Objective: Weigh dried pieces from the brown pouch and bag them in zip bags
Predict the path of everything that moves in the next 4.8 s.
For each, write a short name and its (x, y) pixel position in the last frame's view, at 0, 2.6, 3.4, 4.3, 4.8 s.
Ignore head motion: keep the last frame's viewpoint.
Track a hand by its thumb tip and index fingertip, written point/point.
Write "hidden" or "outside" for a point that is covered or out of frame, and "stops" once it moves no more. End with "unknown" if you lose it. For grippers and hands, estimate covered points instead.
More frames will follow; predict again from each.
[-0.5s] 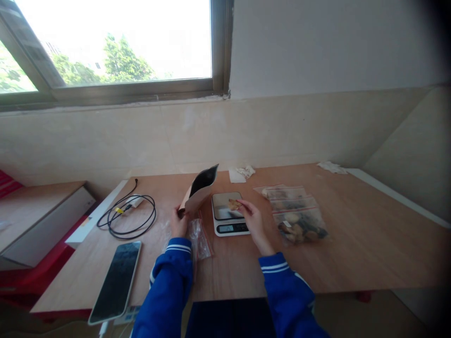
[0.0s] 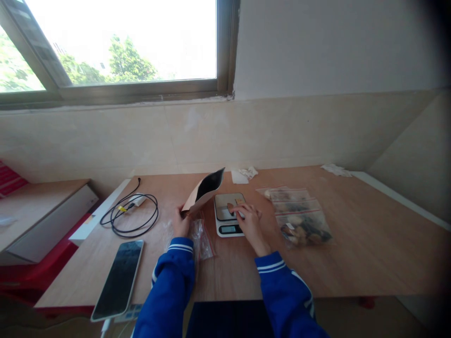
brown paper pouch with red label: (204, 194) (199, 190) (193, 186) stops
right hand: (238, 212)/(231, 212) (237, 200)/(237, 198) (225, 199)/(222, 198) (235, 197)/(227, 191) unknown

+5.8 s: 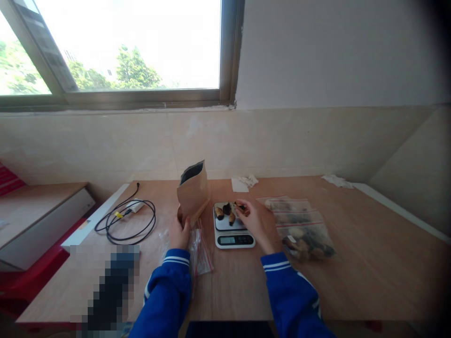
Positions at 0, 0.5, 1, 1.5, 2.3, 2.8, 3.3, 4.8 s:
brown paper pouch with red label: (192, 192) (193, 193) (193, 193) (197, 194) (211, 210) (211, 212) (209, 211) (199, 197)
left hand: (188, 217)/(178, 208) (189, 217)/(180, 206) (189, 217)/(181, 207) (189, 218)/(186, 210) stops
right hand: (237, 209)/(237, 202) (237, 220)/(235, 215) (238, 216)/(234, 212) (239, 208)/(232, 202) (219, 216)/(212, 220) unknown

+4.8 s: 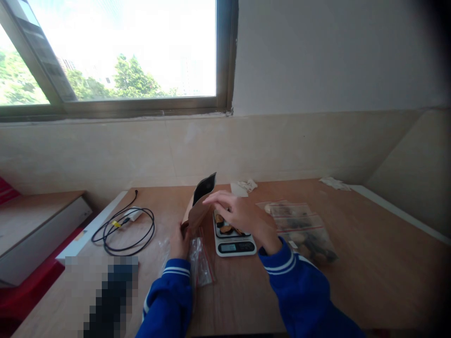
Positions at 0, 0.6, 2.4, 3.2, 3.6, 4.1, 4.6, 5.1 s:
brown paper pouch with red label: (199, 204) (199, 206) (208, 218) (207, 211) (202, 204) stops
right hand: (216, 204)/(203, 205) (214, 201)/(207, 205) (209, 226)/(200, 215) (239, 222)/(235, 210) (261, 226)/(260, 216) (257, 225)/(257, 217) (262, 229)/(263, 222) (264, 230)/(266, 223)

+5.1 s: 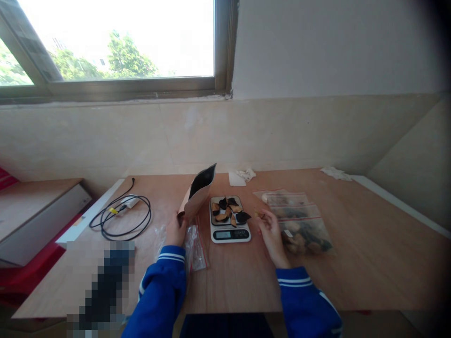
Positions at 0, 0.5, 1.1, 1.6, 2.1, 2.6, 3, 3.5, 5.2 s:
brown paper pouch with red label: (198, 192) (198, 192) (196, 193) (193, 190) (191, 189) stops
clear zip bag with red seal: (195, 249) (195, 249) (195, 249) (195, 249) (195, 249) (195, 249) (181, 254) (202, 253) (201, 228)
right hand: (258, 218)/(261, 212) (252, 213)/(253, 207) (216, 199)/(216, 196) (255, 202)/(250, 199) (262, 226)/(255, 221) (262, 226)/(255, 220) (262, 225)/(255, 221) (231, 238)/(231, 226) (245, 212)/(247, 208)

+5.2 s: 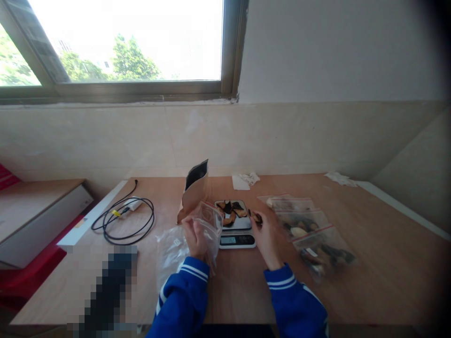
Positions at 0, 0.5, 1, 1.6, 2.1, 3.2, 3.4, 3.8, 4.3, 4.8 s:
clear zip bag with red seal: (207, 233) (213, 235) (211, 234) (211, 234) (215, 237) (220, 239) (220, 239) (219, 239) (213, 235) (214, 235)
bunch of brown and black dried pieces: (230, 211) (230, 211) (228, 211) (232, 208) (219, 215) (223, 226) (222, 232) (220, 250) (215, 245) (215, 244)
left hand: (195, 222)/(196, 219) (202, 228)/(200, 219) (199, 226)/(199, 218) (199, 224)/(199, 218) (204, 228)/(202, 218) (209, 237)/(206, 225) (209, 237)/(206, 225) (207, 237)/(205, 227) (199, 232)/(195, 222) (199, 230)/(197, 219)
right hand: (251, 217)/(253, 213) (231, 207)/(227, 199) (223, 221)/(225, 202) (234, 209)/(230, 206) (222, 208)/(217, 214) (219, 208)/(221, 215) (219, 211)/(217, 216) (227, 206)/(222, 210) (245, 224)/(240, 219) (236, 220)/(233, 217)

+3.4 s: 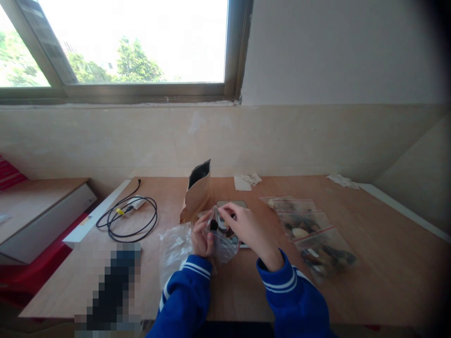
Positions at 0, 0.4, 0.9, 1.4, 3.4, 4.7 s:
clear zip bag with red seal: (223, 238) (222, 237) (216, 233) (217, 233) (214, 231) (215, 227)
bunch of brown and black dried pieces: (225, 231) (222, 248) (218, 243) (217, 243) (215, 241) (216, 232)
left hand: (212, 235)/(209, 224) (210, 235)/(208, 225) (201, 231)/(198, 221) (202, 228)/(200, 218) (199, 226)/(196, 215) unknown
right hand: (222, 210)/(220, 215) (230, 205)/(225, 209) (246, 224)/(242, 219) (238, 220)/(235, 217) (227, 199)/(226, 195) (217, 235)/(228, 214)

